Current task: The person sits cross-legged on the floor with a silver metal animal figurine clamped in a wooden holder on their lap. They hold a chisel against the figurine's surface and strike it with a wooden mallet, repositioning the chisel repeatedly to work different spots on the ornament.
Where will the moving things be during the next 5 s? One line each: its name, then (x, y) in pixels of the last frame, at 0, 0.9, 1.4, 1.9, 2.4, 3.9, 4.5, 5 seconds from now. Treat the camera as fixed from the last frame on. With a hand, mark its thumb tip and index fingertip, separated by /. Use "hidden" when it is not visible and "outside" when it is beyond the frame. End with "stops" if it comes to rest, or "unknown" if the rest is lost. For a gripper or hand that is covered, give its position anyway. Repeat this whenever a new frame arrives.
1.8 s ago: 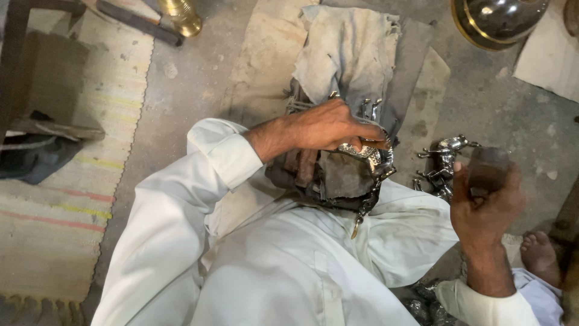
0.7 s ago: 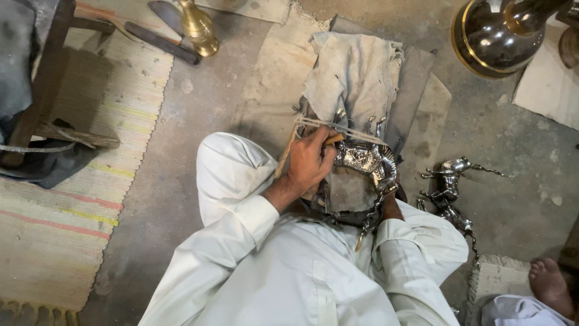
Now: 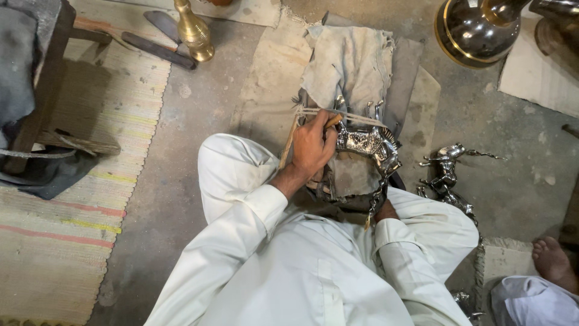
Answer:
small wooden-handled chisel: (333, 120) (329, 129) (332, 125) (337, 117) (340, 106) hidden hidden hidden
engraved silver animal figurine: (365, 141) (359, 156) (363, 151) (366, 140) (375, 124) (365, 125) stops
cloth-padded wooden holder: (346, 166) (340, 180) (343, 175) (348, 164) (354, 146) (337, 153) (339, 149) (337, 153)
left hand: (331, 126)/(332, 115) (329, 131)/(332, 118) (332, 129)/(332, 116) (333, 124)/(338, 109) (336, 111)/(342, 97) (309, 132)/(305, 121) (321, 100)/(317, 91) (325, 110)/(326, 100)
right hand: (353, 178)/(362, 163) (341, 206)/(350, 194) (356, 217)/(365, 214) (338, 209)/(345, 197) (403, 184)/(396, 182) (400, 127)/(393, 115) (396, 128)/(395, 114) (394, 132)/(391, 120)

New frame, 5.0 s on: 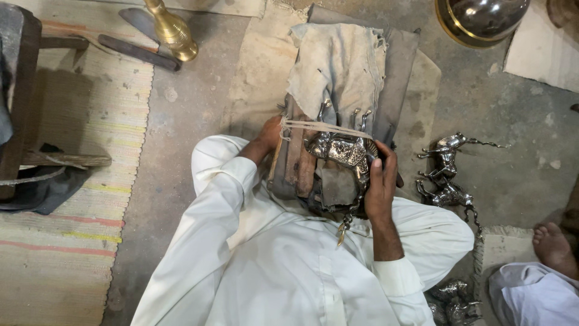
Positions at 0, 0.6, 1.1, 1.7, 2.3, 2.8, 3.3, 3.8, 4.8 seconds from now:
dark wooden mallet stick: (398, 179) (392, 159) (390, 162) (424, 149) (419, 170) (429, 155) (449, 150) (473, 139) (459, 139)
small wooden-handled chisel: hidden (252, 117) (291, 129) (311, 123) (372, 131) (377, 137) (379, 134) stops
left hand: (310, 127)/(312, 115) (259, 116)/(259, 107) (299, 139)/(300, 124) (318, 132)/(319, 122) (367, 149)/(374, 127) (368, 151)/(379, 129) stops
right hand: (380, 156)/(378, 140) (387, 154)/(396, 137) (377, 158)/(388, 146) (417, 157)/(413, 155) (410, 186)/(406, 178) (439, 170)/(448, 155) (447, 153)/(460, 150) (451, 147)/(461, 143) (446, 150)/(459, 142)

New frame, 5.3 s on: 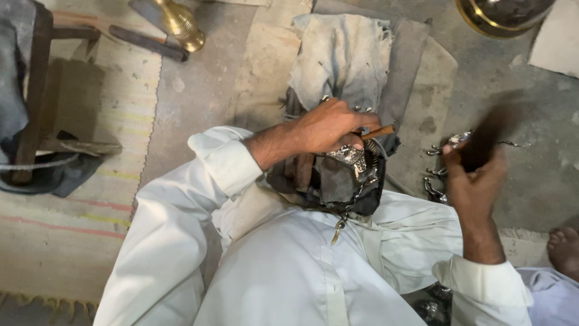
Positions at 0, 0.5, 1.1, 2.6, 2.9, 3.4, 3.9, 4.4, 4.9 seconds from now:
dark wooden mallet stick: (484, 140) (440, 155) (492, 150) (419, 90) (435, 91) (428, 76) (444, 65) (437, 73) (449, 104)
small wooden-handled chisel: (375, 133) (375, 135) (377, 138) (340, 117) (339, 116) (342, 118) (343, 119) stops
left hand: (364, 150)/(375, 130) (362, 148)/(376, 129) (361, 151)/(380, 132) (344, 130)/(332, 114) (344, 129)/(334, 112) (345, 131)/(337, 112) stops
right hand: (448, 150)/(461, 149) (444, 165)/(447, 154) (446, 154)/(461, 156) (412, 105)/(419, 81) (429, 107)/(421, 83) (426, 94)/(435, 72) (436, 94)/(455, 84) (435, 96)/(443, 83) (447, 119)/(442, 99)

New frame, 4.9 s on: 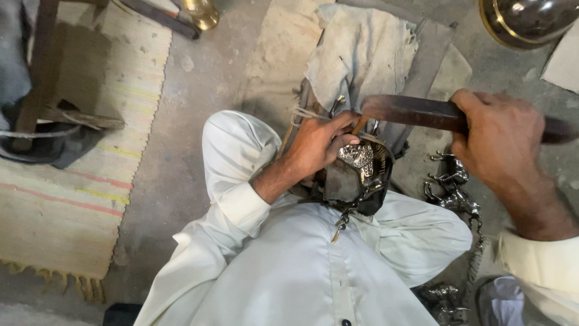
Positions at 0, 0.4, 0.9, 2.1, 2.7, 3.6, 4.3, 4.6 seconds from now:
dark wooden mallet stick: (466, 119) (463, 104) (471, 134) (454, 117) (459, 109) (463, 141) (455, 137) (476, 145)
small wooden-handled chisel: (358, 127) (360, 127) (358, 129) (362, 129) (361, 128) (355, 143) stops
left hand: (358, 137)/(358, 115) (355, 140)/(360, 117) (353, 139)/(357, 118) (359, 142)/(358, 124) (359, 143)/(360, 121) (354, 153)/(359, 132) (351, 151)/(359, 133) (347, 149)/(359, 133)
right hand: (461, 133)/(460, 112) (464, 123)/(471, 110) (461, 147)/(464, 125) (452, 124)/(458, 121) (456, 122)/(471, 109) (454, 145)/(454, 132) (460, 148)/(463, 139) (466, 150)/(477, 130)

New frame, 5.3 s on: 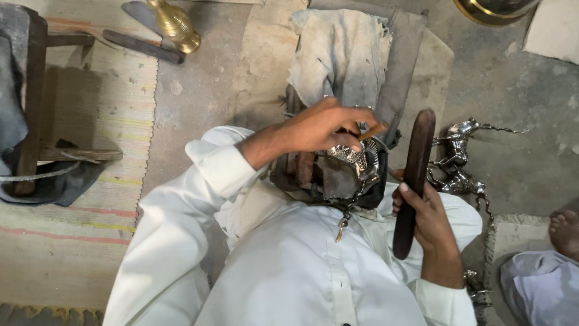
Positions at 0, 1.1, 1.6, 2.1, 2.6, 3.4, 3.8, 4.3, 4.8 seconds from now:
dark wooden mallet stick: (413, 184) (428, 177) (438, 176) (419, 183) (416, 188) (441, 192) (444, 190) (420, 179) (392, 179)
small wooden-handled chisel: (369, 133) (374, 148) (375, 149) (374, 144) (363, 153) (365, 154) (365, 155) (361, 123) (297, 109)
engraved silver animal figurine: (352, 154) (352, 154) (352, 154) (352, 154) (352, 154) (352, 154) (352, 154) (352, 154) (343, 146)
left hand: (360, 149)/(377, 123) (361, 155)/(378, 139) (361, 157)/(382, 143) (363, 156)/(379, 142) (349, 159)/(366, 148) (347, 156)/(369, 148) (348, 155)/(370, 148) (355, 139)/(368, 117) (304, 122)/(301, 104)
right hand: (402, 186)/(397, 176) (426, 191)/(438, 174) (430, 186)/(446, 173) (415, 201)/(429, 187) (402, 194)/(426, 186) (424, 197)/(447, 183) (428, 198)/(453, 185) (409, 198)/(424, 186) (366, 183)/(369, 188)

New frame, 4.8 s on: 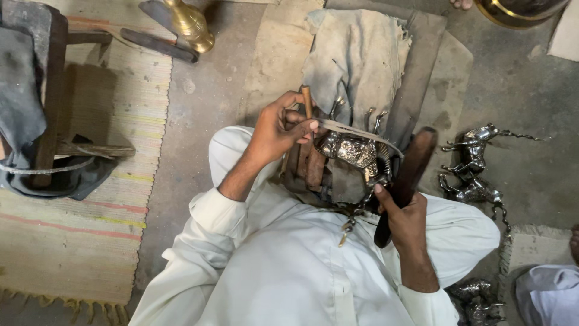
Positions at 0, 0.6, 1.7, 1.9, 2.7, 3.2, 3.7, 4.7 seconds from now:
dark wooden mallet stick: (404, 186) (418, 179) (452, 117) (464, 136) (430, 74) (441, 51) (446, 77) (462, 72)
small wooden-handled chisel: (308, 110) (358, 117) (361, 120) (348, 111) (323, 112) (328, 107) (342, 106) (338, 112)
left hand: (315, 124)/(313, 105) (356, 134)/(355, 111) (358, 135)/(358, 112) (350, 127)/(348, 101) (335, 120)/(317, 105) (340, 119)/(323, 106) (349, 120)/(337, 96) (346, 126)/(334, 106)
right hand: (377, 188)/(380, 194) (396, 192)/(399, 181) (444, 134)/(455, 120) (448, 143)/(451, 121) (410, 88)/(395, 63) (428, 75)/(413, 41) (436, 95)/(429, 67) (454, 88)/(450, 60)

